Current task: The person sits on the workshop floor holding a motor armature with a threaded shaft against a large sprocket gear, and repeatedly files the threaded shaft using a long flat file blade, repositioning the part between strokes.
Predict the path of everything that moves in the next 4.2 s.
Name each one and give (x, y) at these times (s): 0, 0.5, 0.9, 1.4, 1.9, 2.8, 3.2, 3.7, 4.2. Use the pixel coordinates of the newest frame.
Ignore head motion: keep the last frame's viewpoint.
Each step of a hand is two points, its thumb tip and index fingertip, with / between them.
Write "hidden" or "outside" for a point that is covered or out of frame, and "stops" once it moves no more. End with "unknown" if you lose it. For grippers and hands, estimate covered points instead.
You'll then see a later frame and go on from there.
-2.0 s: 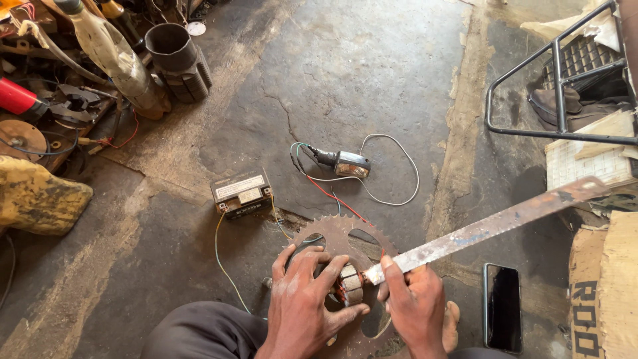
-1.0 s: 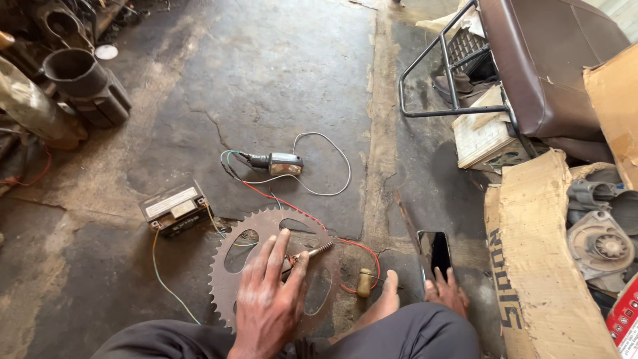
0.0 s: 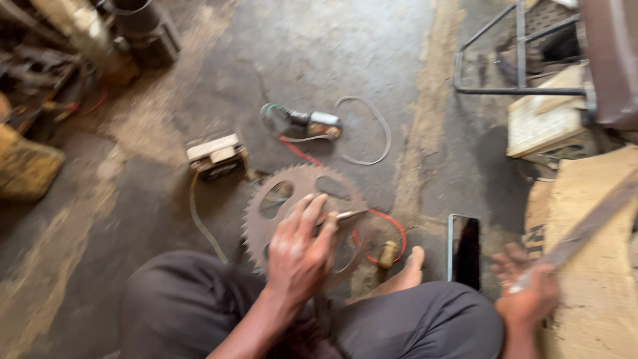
long flat hacksaw blade: (583, 229) (579, 231) (476, 204) (452, 212) (450, 207) (453, 191) (452, 160) (453, 161) (459, 172)
motor armature with threaded shaft: (322, 221) (326, 221) (333, 230) (337, 242) (340, 243) (337, 241) stops
left hand: (325, 235)/(332, 212) (345, 229)/(342, 211) (351, 244)/(324, 194) (357, 265)/(320, 218) (342, 247)/(321, 220) (364, 262)/(322, 223) (362, 261)/(322, 221) stops
right hand: (552, 257)/(523, 244) (586, 219)/(560, 212) (396, 213)/(395, 203) (380, 228)/(378, 228) (380, 228)/(378, 226) (375, 227)/(373, 224) (374, 225)/(372, 224) (372, 223)/(371, 221) (372, 216)/(370, 214)

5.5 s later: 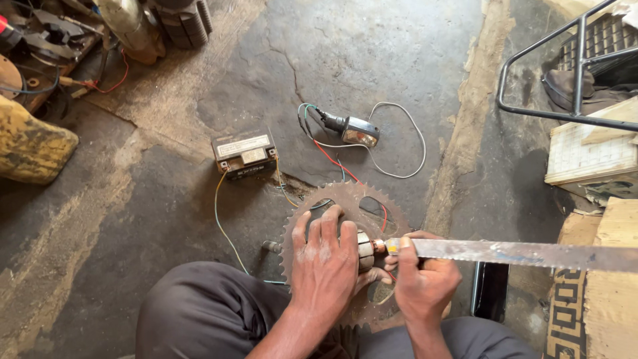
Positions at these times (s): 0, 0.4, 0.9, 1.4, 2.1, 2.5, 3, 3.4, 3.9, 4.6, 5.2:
long flat hacksaw blade: (513, 253) (513, 236) (512, 240) (510, 230) (512, 231) (512, 235) (513, 238) (518, 243) (519, 260) (524, 252) (517, 253)
left hand: (377, 275)/(346, 231) (372, 271)/(345, 231) (362, 253)/(347, 227) (353, 246)/(347, 231) (373, 266)/(349, 232) (354, 243)/(348, 229) (355, 248)/(348, 230) (362, 255)/(348, 230) (355, 248)/(347, 228) (379, 275)/(349, 226) (371, 272)/(354, 228)

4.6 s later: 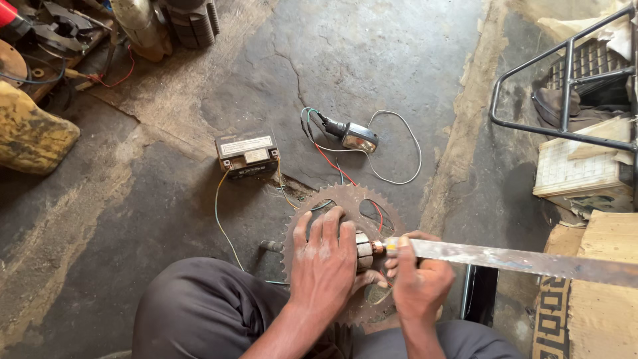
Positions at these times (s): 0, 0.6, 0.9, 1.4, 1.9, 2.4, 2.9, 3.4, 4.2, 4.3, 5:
long flat hacksaw blade: (513, 259) (507, 260) (509, 258) (500, 238) (498, 235) (499, 261) (501, 252) (502, 248) (506, 246) (504, 241) (503, 225)
right hand: (404, 239)/(405, 236) (397, 247)/(400, 241) (400, 248)/(403, 241) (384, 243)/(385, 242) (387, 242)/(391, 242) (388, 244)/(393, 244) (390, 243)/(395, 242) (396, 240)/(398, 240) (393, 239)/(395, 240) stops

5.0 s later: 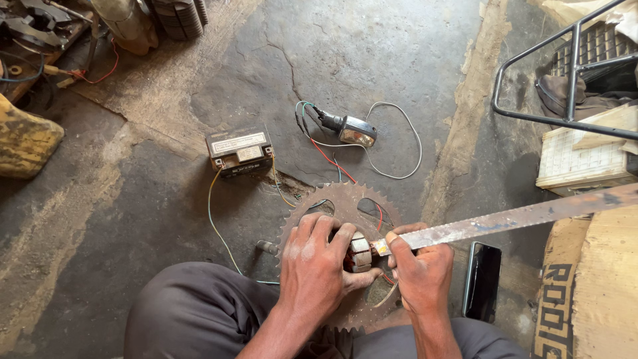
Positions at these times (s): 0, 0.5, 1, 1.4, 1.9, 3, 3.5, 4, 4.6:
long flat hacksaw blade: (506, 219) (506, 225) (510, 228) (514, 252) (513, 260) (517, 245) (520, 246) (524, 261) (523, 242)

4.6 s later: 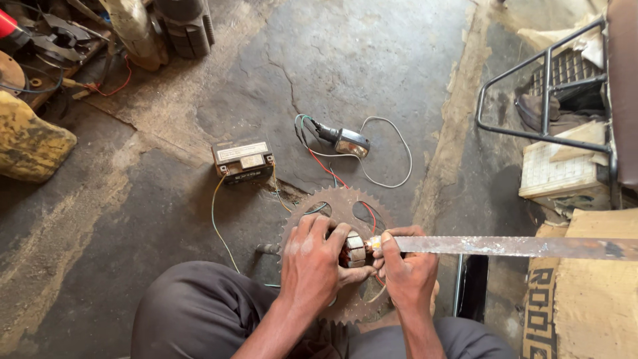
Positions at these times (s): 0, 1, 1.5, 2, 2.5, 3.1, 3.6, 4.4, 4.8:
long flat hacksaw blade: (506, 246) (504, 262) (506, 253) (508, 255) (507, 247) (505, 242) (501, 258) (503, 279) (503, 281)
right hand: (386, 236)/(387, 237) (391, 240)/(393, 240) (391, 239)/(393, 240) (388, 239)/(391, 240) (388, 238)/(389, 239) (389, 236)/(391, 237) (387, 244)/(391, 243) (387, 248)/(390, 247) (388, 252)/(390, 252)

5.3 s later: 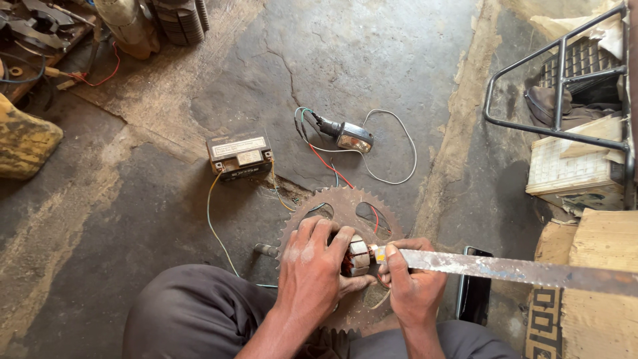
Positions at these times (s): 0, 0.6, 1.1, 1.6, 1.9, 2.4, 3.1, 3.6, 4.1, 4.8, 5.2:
long flat hacksaw blade: (508, 269) (510, 270) (506, 270) (509, 268) (510, 260) (508, 251) (510, 244) (511, 247) (523, 260) (498, 277) (491, 275)
right hand: (391, 249)/(393, 249) (395, 248)/(398, 249) (392, 247)/(396, 246) (392, 246)/(396, 246) (394, 240)/(395, 238) (390, 236)/(391, 237) (387, 235)/(388, 238) (389, 234)/(389, 235) (405, 228)/(407, 228) (441, 248)/(435, 244) (431, 251)/(424, 248)

